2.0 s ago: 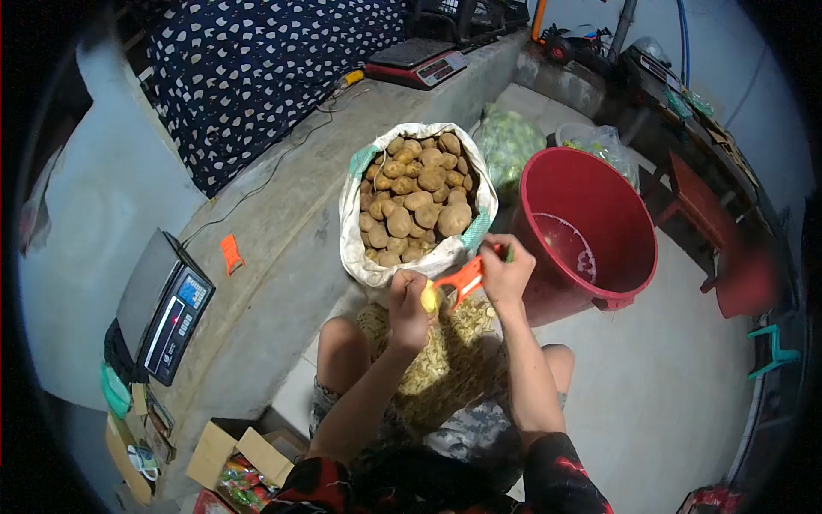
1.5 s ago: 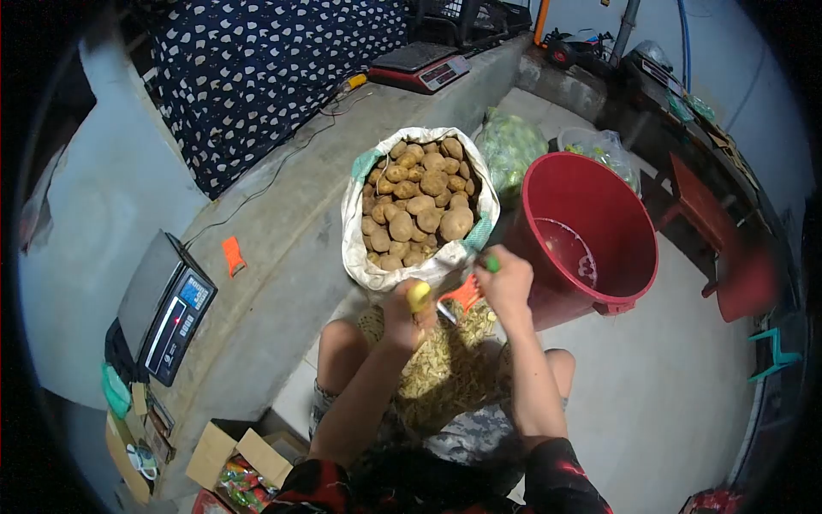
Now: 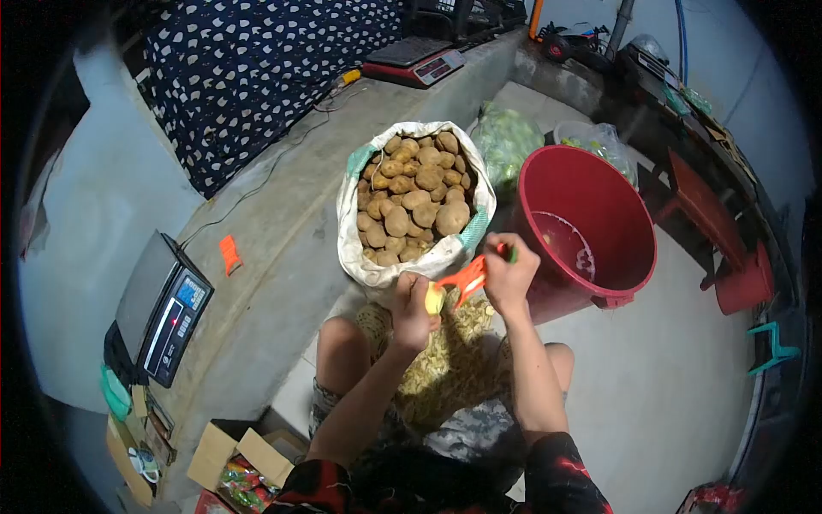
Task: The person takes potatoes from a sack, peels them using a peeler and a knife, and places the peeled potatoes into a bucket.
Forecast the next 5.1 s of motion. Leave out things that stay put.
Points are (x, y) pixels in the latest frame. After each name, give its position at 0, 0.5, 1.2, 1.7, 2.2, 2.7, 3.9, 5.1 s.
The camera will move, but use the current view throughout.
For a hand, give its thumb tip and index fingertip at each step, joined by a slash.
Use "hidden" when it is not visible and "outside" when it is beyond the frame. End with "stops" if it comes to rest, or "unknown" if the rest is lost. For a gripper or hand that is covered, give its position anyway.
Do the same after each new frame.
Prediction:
orange peeler: (465, 280) (466, 285) (455, 300) (473, 280) (448, 296) (481, 269) (617, 315) (603, 316)
green-handled knife: (509, 252) (513, 250) (497, 268) (519, 258) (490, 268) (536, 231) (650, 292) (646, 295)
small peeled potato: (434, 298) (430, 299) (432, 302) (426, 302) (425, 299) (443, 286) (510, 325) (503, 257)
left hand: (419, 278)/(424, 286) (419, 279)/(426, 287) (418, 285)/(434, 291) (416, 285)/(429, 290) (406, 280)/(420, 285) (409, 280)/(419, 287) (501, 342)/(502, 330) (485, 243)/(510, 249)
right hand: (493, 239)/(496, 244) (488, 244)/(489, 246) (479, 263)/(485, 253) (500, 247)/(503, 246) (470, 257)/(477, 255) (505, 232)/(506, 235) (639, 278)/(632, 287) (624, 279)/(620, 287)

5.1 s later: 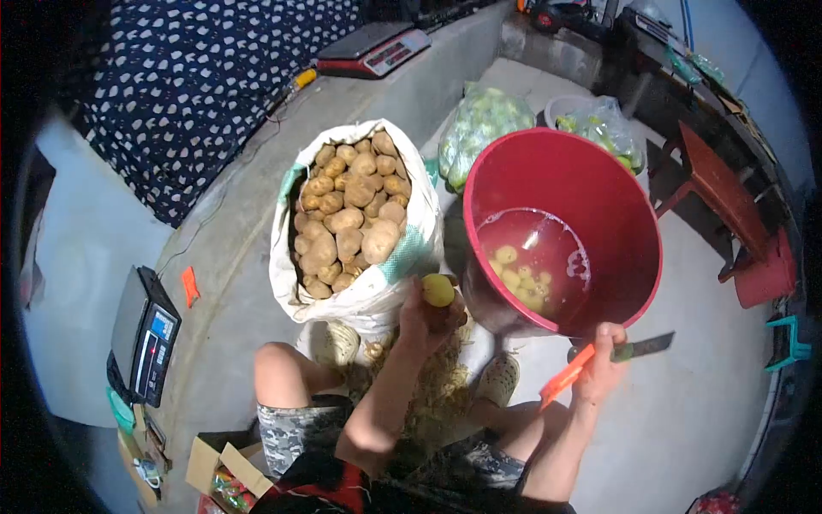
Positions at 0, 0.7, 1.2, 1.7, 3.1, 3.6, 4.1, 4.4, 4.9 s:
orange peeler: (566, 375) (530, 370) (482, 366) (392, 369) (364, 315) (333, 333) (345, 334) (347, 339) (367, 322)
green-handled knife: (632, 350) (590, 351) (531, 331) (436, 331) (392, 271) (358, 289) (375, 289) (372, 293) (397, 273)
small peeled potato: (438, 290) (523, 290) hidden hidden hidden hidden hidden hidden hidden
medium oval potato: hidden hidden hidden hidden (299, 316) (306, 351) (315, 346) (322, 364) (306, 364)
left hand: (412, 276)/(449, 278) (531, 300)/(524, 278) (349, 328)/(339, 296) (366, 359)/(360, 315) (305, 336)/(308, 298) (304, 368)/(310, 329) (314, 367)/(315, 328) (318, 387)/(319, 344) (308, 393)/(316, 347)
right hand: (602, 325)/(597, 335) (570, 324)/(562, 341) (511, 319)/(518, 346) (415, 320)/(433, 337) (372, 269)/(389, 287) (338, 285)/(353, 287) (352, 286)/(362, 286) (354, 293)/(361, 292) (374, 275)/(383, 279)

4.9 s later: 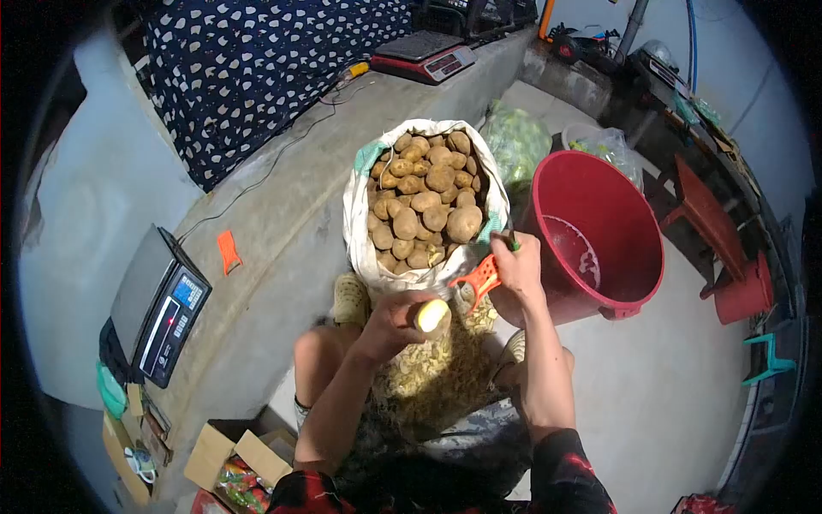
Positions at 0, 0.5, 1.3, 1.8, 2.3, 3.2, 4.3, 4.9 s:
orange peeler: (479, 280) (463, 299) (466, 297) (465, 306) (484, 280) (470, 306) (484, 286) (473, 310)
green-handled knife: (512, 239) (498, 257) (502, 258) (499, 265) (520, 245) (511, 265) (520, 248) (512, 268)
right hand: (495, 239)/(495, 245) (482, 253)/(486, 251) (484, 259)/(489, 258) (482, 266)/(485, 255) (505, 245)/(509, 250) (487, 256)/(500, 269) (508, 253)/(513, 256) (490, 263)/(501, 267)

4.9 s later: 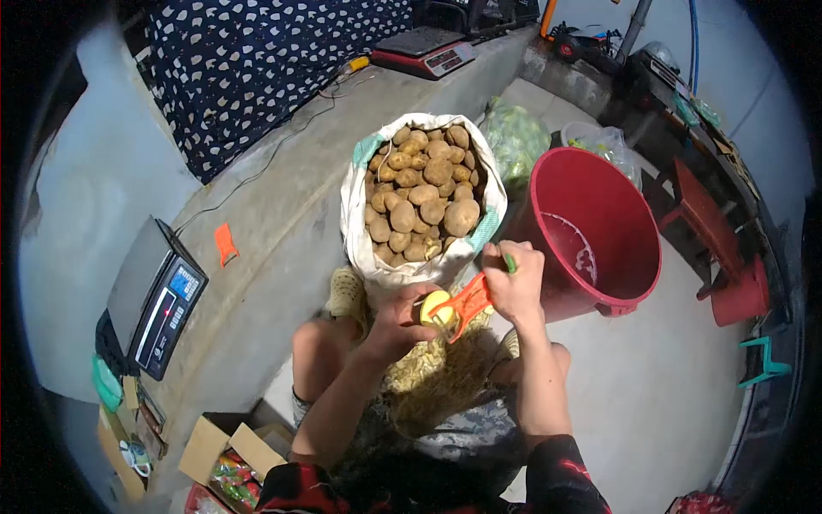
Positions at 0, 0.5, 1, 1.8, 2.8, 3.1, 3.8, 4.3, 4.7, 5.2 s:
orange peeler: (469, 302) (483, 272) (464, 299) (482, 277) (462, 294) (476, 287) (485, 269) (489, 274) (477, 286) (476, 282)
green-handled knife: (509, 261) (522, 230) (503, 259) (518, 234) (507, 249) (516, 245) (523, 234) (528, 232) (520, 242) (517, 241)
left hand: (434, 335)/(440, 289) (423, 337)/(435, 291) (423, 329)/(434, 287) (414, 333)/(432, 291) (424, 315)/(438, 285) (427, 331)/(439, 296) (414, 327)/(430, 287) (422, 334)/(435, 290) (423, 327)/(434, 286) (431, 319)/(433, 291)
right hand: (487, 255)/(498, 259) (499, 237)/(503, 246) (484, 252)/(495, 254) (495, 239)/(502, 251) (485, 243)/(495, 259) (494, 242)/(499, 246) (505, 234)/(508, 242) (505, 237)/(507, 244) (494, 243)/(498, 254) (494, 240)/(502, 250)

